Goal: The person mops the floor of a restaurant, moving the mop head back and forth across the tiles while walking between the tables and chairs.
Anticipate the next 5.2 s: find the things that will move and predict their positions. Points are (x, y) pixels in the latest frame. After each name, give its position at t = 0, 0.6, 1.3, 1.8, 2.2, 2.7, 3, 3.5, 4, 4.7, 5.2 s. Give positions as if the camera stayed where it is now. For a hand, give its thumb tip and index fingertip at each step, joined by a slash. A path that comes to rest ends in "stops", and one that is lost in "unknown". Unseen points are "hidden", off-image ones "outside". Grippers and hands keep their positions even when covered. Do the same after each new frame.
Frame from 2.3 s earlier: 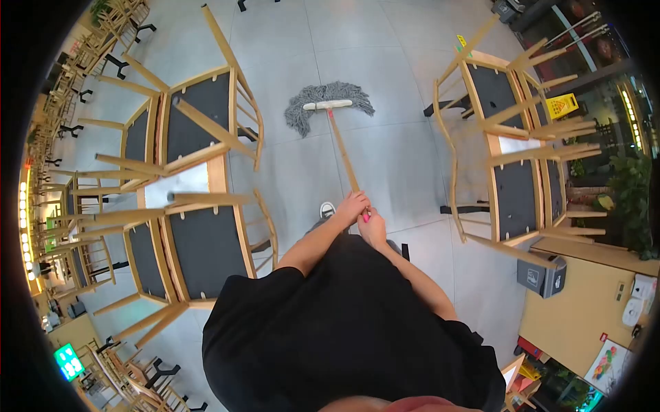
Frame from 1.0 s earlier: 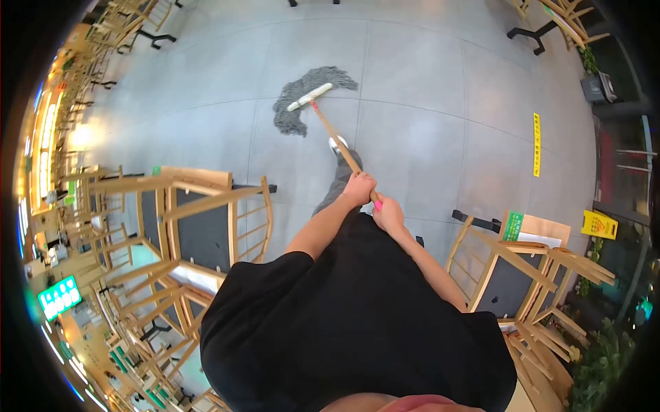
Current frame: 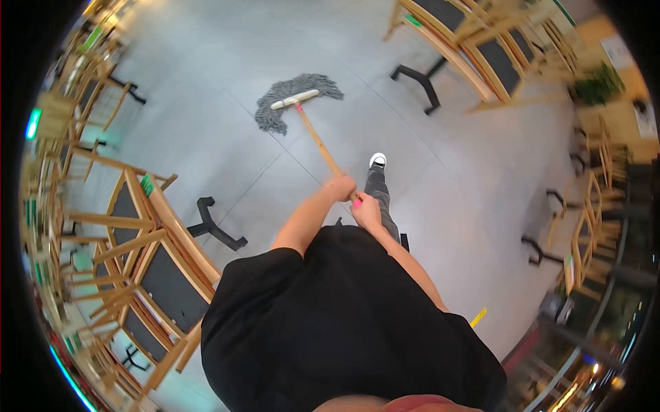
gray string mop with wooden handle: (319, 142) (296, 63) (243, 21) outside outside outside outside (164, 2) outside stops
left hand: (349, 195)/(347, 192) (332, 95)/(330, 89) (283, 29)/(286, 30) (255, 5)/(257, 6) outside outside outside (177, 3)/(178, 3) (160, 1)/(159, 2) stops
right hand: (355, 204)/(356, 194) (332, 95)/(332, 89) (276, 19)/(281, 18) outside outside outside outside outside/(168, 0) outside/(153, 1) outside outside

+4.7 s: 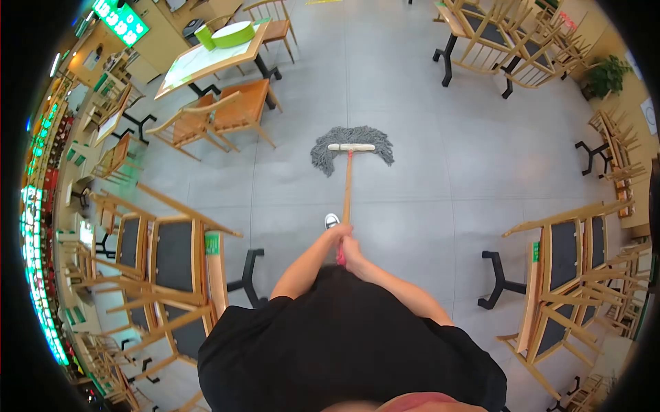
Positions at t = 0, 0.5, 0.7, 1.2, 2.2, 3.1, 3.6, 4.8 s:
gray string mop with wooden handle: (349, 187) (334, 119) (338, 102) (358, 52) (350, 12) outside outside outside
left hand: (354, 226)/(355, 235) (349, 162)/(351, 167) (357, 149)/(357, 150) (372, 76)/(371, 79) (367, 30)/(369, 30) (370, 1)/(370, 1) outside outside
right hand: (344, 237)/(339, 242) (336, 158)/(333, 164) (342, 139)/(342, 144) (363, 68)/(360, 71) (363, 17)/(362, 19) outside outside outside

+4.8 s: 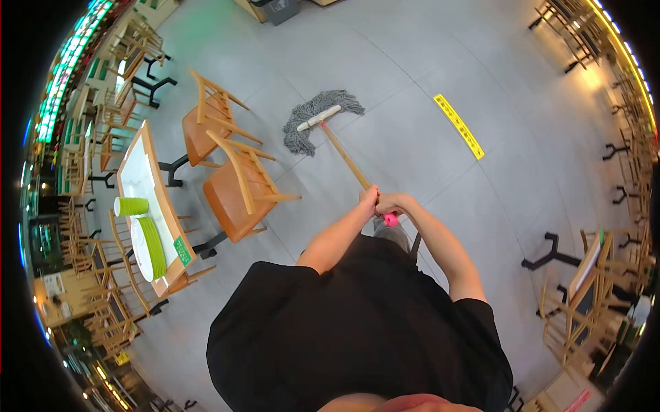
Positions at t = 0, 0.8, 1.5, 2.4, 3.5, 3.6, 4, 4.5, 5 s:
gray string mop with wooden handle: (344, 156) (281, 65) (273, 23) (245, 3) (169, 32) (167, 35) (156, 43) (136, 83) (118, 113)
left hand: (377, 186)/(379, 191) (309, 80)/(307, 82) (307, 28)/(307, 30) outside (181, 27)/(182, 27) (179, 29)/(181, 29) (168, 37)/(169, 38) (152, 72)/(151, 76) (131, 101)/(131, 103)
right hand: (378, 214)/(377, 212) (305, 87)/(304, 90) (311, 21)/(314, 22) outside (175, 4)/(177, 0) (176, 8)/(178, 5) (164, 22)/(166, 20) (143, 62)/(144, 61) (120, 93)/(121, 93)

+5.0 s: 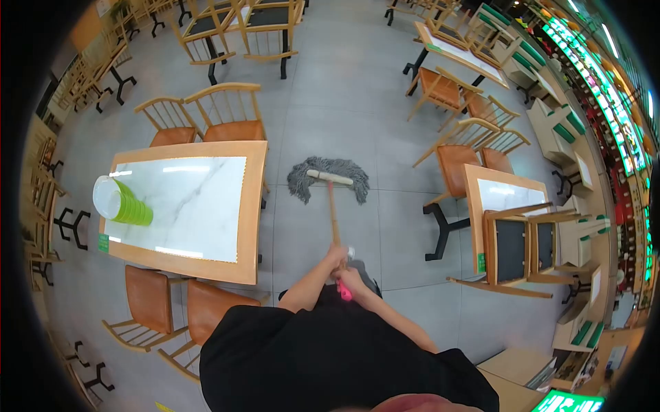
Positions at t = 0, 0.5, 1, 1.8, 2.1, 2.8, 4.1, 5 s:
gray string mop with wooden handle: (333, 216) (336, 144) (349, 104) (355, 97) (358, 121) (327, 216) (358, 306) (347, 238)
left hand: (347, 248)/(344, 243) (341, 174)/(338, 175) (351, 133)/(348, 133) (348, 137)/(348, 137) (325, 159)/(326, 159) (309, 207)/(309, 202) (339, 278)/(340, 273) (325, 189)/(327, 189)
right hand: (335, 273)/(335, 274) (324, 178)/(324, 177) (342, 121)/(344, 122) (353, 87)/(353, 95) (318, 85)/(313, 93) (316, 161)/(314, 160) (363, 246)/(361, 248) (350, 150)/(346, 154)

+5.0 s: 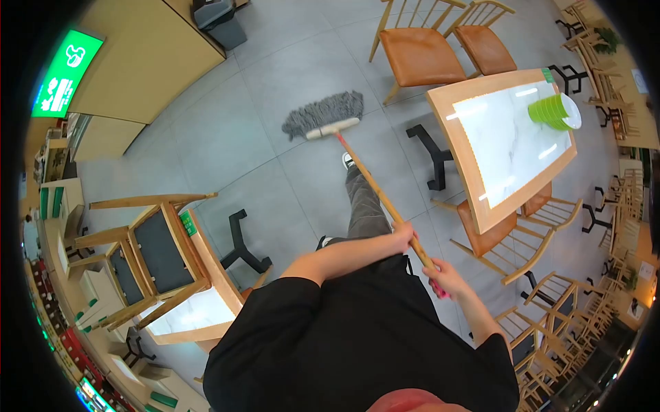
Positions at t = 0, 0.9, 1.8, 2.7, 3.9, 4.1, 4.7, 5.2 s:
gray string mop with wooden handle: (369, 181) (345, 83) (376, 180) (332, 93) (288, 86) (301, 99) (349, 173) (339, 115)
left hand: (410, 224)/(406, 225) (357, 112)/(358, 112) (403, 224)/(403, 227) (354, 125)/(354, 128) (306, 107)/(309, 112) (332, 125)/(334, 129) (394, 226)/(387, 225) (380, 158)/(382, 159)
right hand: (424, 271)/(422, 265) (366, 127)/(368, 129) (417, 268)/(418, 273) (363, 156)/(367, 160) (307, 135)/(313, 137) (339, 156)/(346, 155) (403, 274)/(404, 274) (397, 189)/(401, 191)

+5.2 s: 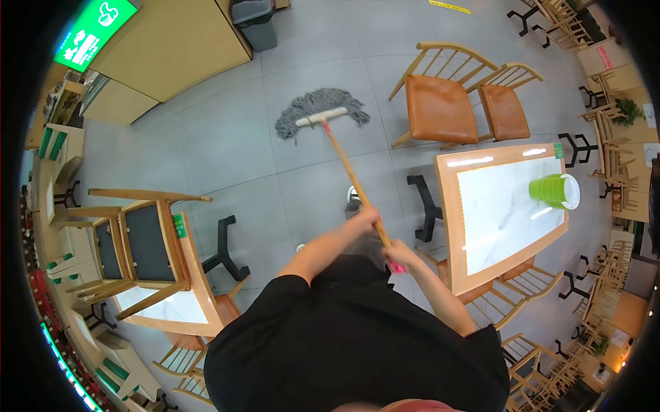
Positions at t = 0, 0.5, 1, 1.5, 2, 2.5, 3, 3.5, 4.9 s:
gray string mop with wooden handle: (346, 165) (325, 176) (338, 222) (330, 157) (315, 155) (350, 236) (353, 179) (344, 111) (339, 145)
left hand: (376, 211)/(377, 213) (351, 202)/(353, 209) (373, 280)/(374, 277) (360, 188)/(361, 193) (348, 189)/(348, 194) (376, 307)/(372, 300) (383, 239)/(375, 232) (355, 140)/(356, 146) (354, 191)/(350, 177)
right hand: (383, 253)/(386, 256) (350, 250)/(355, 256) (369, 325)/(372, 325) (359, 226)/(367, 231) (344, 218)/(346, 225) (370, 339)/(369, 341) (379, 264)/(379, 267) (351, 152)/(353, 162) (347, 211)/(351, 216)

